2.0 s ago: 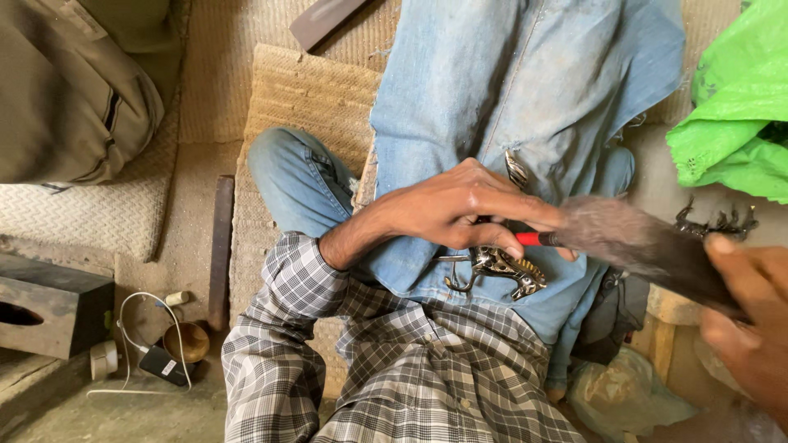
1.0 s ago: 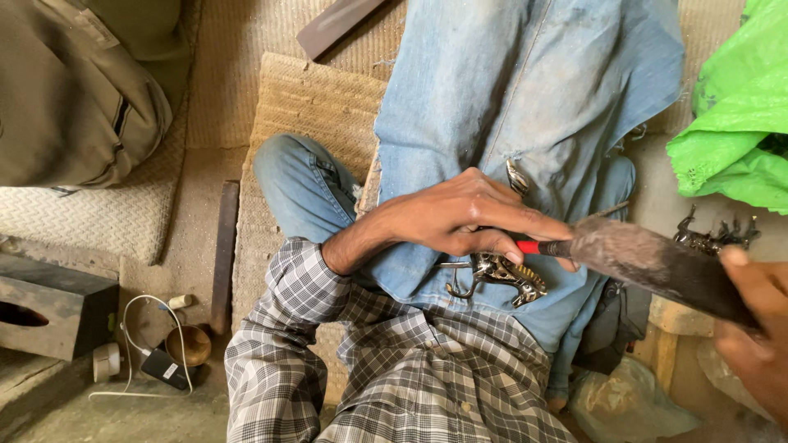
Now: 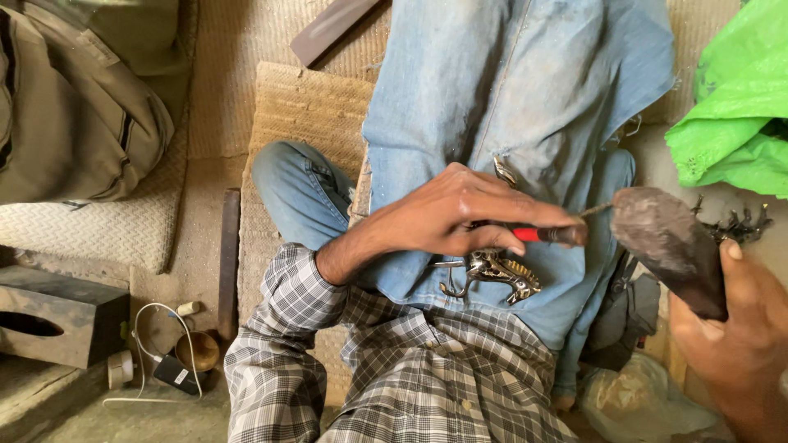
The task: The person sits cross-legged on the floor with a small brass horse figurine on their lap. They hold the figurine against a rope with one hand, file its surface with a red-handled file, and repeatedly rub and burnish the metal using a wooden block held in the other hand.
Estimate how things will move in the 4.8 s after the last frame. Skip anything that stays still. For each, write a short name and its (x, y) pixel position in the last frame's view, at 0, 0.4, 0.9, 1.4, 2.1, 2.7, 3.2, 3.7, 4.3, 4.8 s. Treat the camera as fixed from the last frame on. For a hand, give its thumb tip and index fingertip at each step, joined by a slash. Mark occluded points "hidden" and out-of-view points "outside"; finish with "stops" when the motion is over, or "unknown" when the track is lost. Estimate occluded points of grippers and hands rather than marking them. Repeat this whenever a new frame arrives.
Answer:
dark wooden block: (671, 250) (644, 249) (725, 247) (635, 246) (722, 245) (702, 239) (674, 287) (691, 311) (669, 286) (629, 278)
red-handled file: (529, 234) (527, 233) (527, 232) (525, 231) (531, 230) (531, 226) (534, 197) (549, 239) stops
left hand: (521, 255)/(567, 217) (517, 254)/(560, 218) (512, 253)/(558, 217) (516, 252)/(562, 215) (516, 249)/(566, 217) (520, 239)/(567, 208) (527, 221)/(564, 163) (527, 255)/(592, 233) (528, 258)/(594, 236) (535, 261)/(603, 239)
right hand: (685, 283)/(735, 250) (690, 303)/(724, 274) (684, 297)/(723, 259) (701, 298)/(710, 245) (693, 291)/(760, 229) (675, 283)/(692, 268) (585, 275)/(633, 265) (617, 309)/(673, 311) (620, 306)/(714, 287) (633, 309)/(701, 285)

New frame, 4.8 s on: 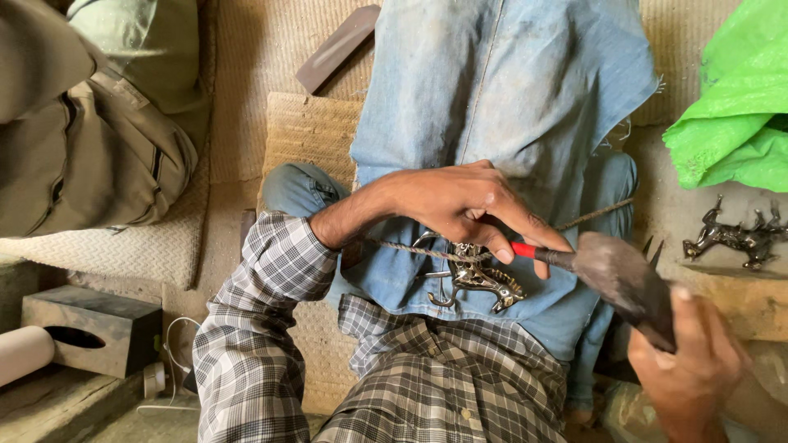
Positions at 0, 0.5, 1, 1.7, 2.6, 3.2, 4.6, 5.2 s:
dark wooden block: (628, 285) (712, 297) (640, 280) (676, 341) outside (609, 339) (615, 330) (632, 324)
red-handled file: (526, 251) (528, 249) (528, 244) (518, 228) (500, 278) (491, 276) (483, 272) (441, 198)
left hand: (511, 271)/(575, 247) (509, 264)/(573, 243) (502, 252)/(584, 241) (502, 253)/(557, 212) (478, 285)/(539, 294) (468, 282)/(529, 291) (468, 285)/(518, 289) (441, 217)/(463, 179)
right hand: (637, 318)/(701, 292) (643, 311)/(694, 302) (640, 318)/(699, 288) (587, 302)/(621, 309) (610, 402)/(610, 399) (614, 352)/(646, 360) (615, 358)/(659, 350) (573, 315)/(606, 315)

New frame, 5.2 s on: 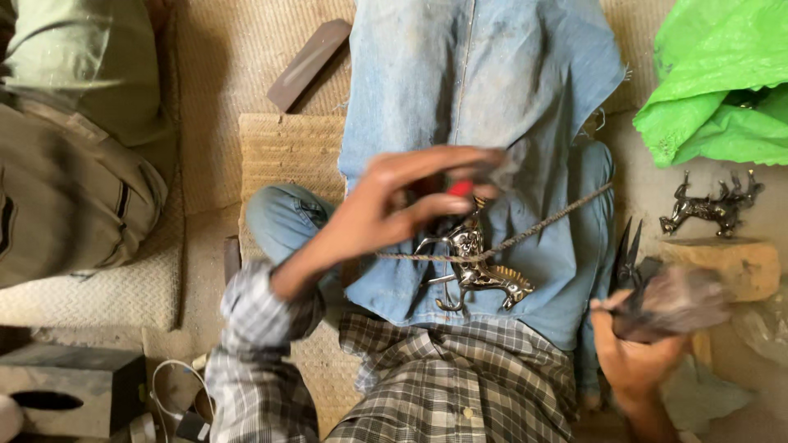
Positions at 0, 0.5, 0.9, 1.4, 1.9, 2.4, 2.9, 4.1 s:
dark wooden block: (665, 304) (609, 196) (557, 185) (523, 241) (524, 206) (545, 147) (606, 159) (521, 204)
red-handled file: (462, 188) (404, 240) (407, 215) (447, 220) (455, 189) (426, 208) (438, 219) hidden
left hand: (462, 211)/(488, 163) (379, 263)/(395, 233) (387, 239)/(406, 208) (408, 261)/(437, 215) (419, 228)/(448, 174) (411, 228)/(422, 187) (435, 227)/(432, 197) (450, 236)/(418, 212)
right hand: (598, 302)/(635, 298) (567, 260)/(584, 222) (553, 244)/(565, 194) (530, 296)/(564, 242) (520, 274)/(553, 215) (541, 228)/(550, 179) (572, 226)/(600, 192) (620, 240)/(589, 156)

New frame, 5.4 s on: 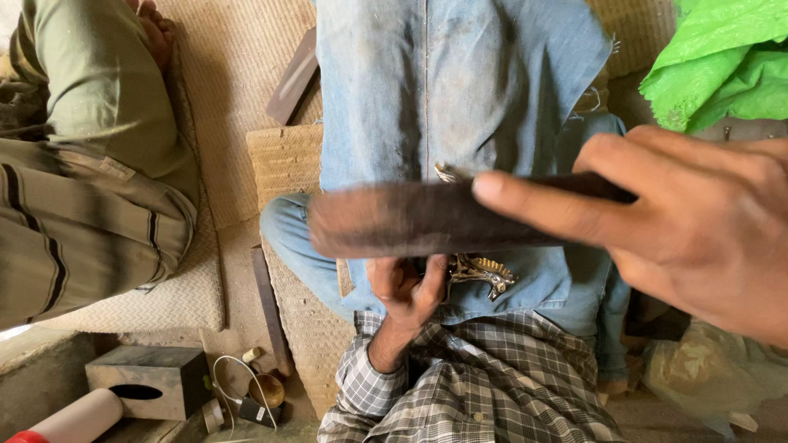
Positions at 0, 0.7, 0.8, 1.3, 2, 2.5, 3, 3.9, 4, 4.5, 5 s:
dark wooden block: (462, 217) (472, 214) (465, 191) (475, 207) (469, 189) (475, 198) (456, 243) (456, 244) (455, 243) (457, 229) (472, 232)
red-handled file: hidden hidden (433, 242) (426, 247) (426, 234) (410, 249) hidden hidden hidden hidden hidden
left hand: (441, 253)/(418, 238) (442, 245)/(426, 238) (444, 245)/(424, 238) (443, 243)/(420, 238) (441, 237)/(419, 220) (434, 252)/(382, 243) (441, 259)/(395, 247) (443, 259)/(411, 245) (441, 261)/(408, 248) (444, 259)/(417, 248) (445, 253)/(422, 247)
right hand: (607, 206)/(486, 211) (624, 205)/(497, 181) (620, 197)/(495, 180) (626, 198)/(503, 171) (621, 188)/(488, 155) (643, 195)/(507, 172) (587, 228)/(459, 224) (605, 232)/(472, 226) (598, 234)/(466, 221) (611, 235)/(481, 218) (610, 219)/(491, 206)

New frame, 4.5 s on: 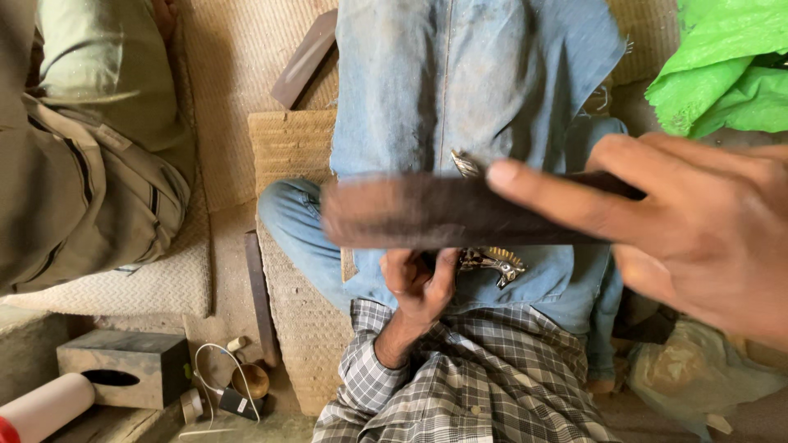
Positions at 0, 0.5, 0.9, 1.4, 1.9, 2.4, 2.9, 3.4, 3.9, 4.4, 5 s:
dark wooden block: (474, 210) (488, 215) (490, 216) (493, 204) (497, 197) (505, 197) (697, 202) (646, 158) (577, 183) (610, 153) (611, 152)
left hand: (450, 248)/(425, 234) (453, 241)/(430, 233) (452, 249)/(426, 233) (446, 241)/(423, 223) (457, 234)/(436, 217) (442, 232)/(418, 207) (473, 245)/(465, 203) (480, 242)/(473, 195) (485, 241)/(477, 197) (484, 248)/(479, 198) (488, 249)/(487, 200)
right hand: (629, 223)/(502, 198) (628, 208)/(513, 187) (643, 208)/(510, 178) (654, 208)/(523, 173) (647, 190)/(514, 163) (641, 207)/(551, 155) (589, 230)/(627, 215) (636, 228)/(675, 161) (670, 233)/(632, 159) (679, 213)/(657, 117) (687, 202)/(663, 114)

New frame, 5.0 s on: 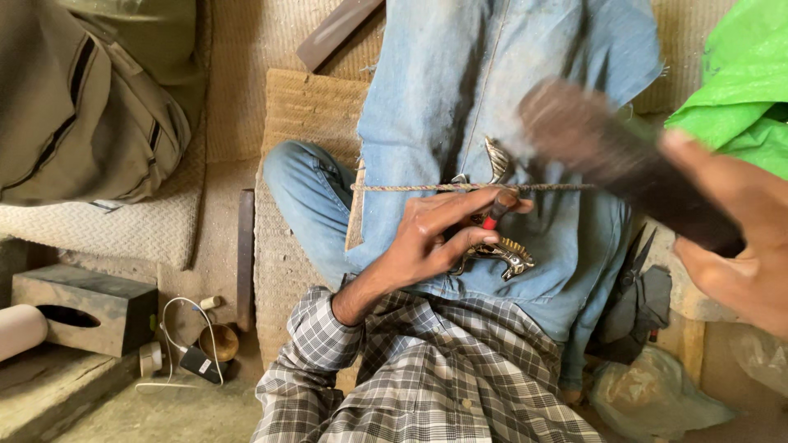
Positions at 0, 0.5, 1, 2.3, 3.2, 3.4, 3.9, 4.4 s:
dark wooden block: (632, 166) (609, 193) (601, 187) (614, 179) (630, 195) (624, 198) (672, 186) (666, 220)
red-handled file: (491, 221) (492, 221) (493, 217) (494, 217) (496, 222) (496, 222) (499, 219) (510, 218)
left hand: (496, 240)/(507, 193) (495, 239)/(506, 193) (500, 235)/(501, 188) (498, 231)/(517, 187) (501, 239)/(522, 194) (497, 240)/(519, 197) (500, 238)/(517, 197) (510, 237)/(536, 194)
right hand: (690, 225)/(691, 137) (710, 244)/(661, 169) (694, 248)/(643, 161) (681, 241)/(660, 158) (710, 230)/(695, 168) (719, 230)/(709, 171) (714, 251)/(722, 195) (678, 264)/(716, 217)

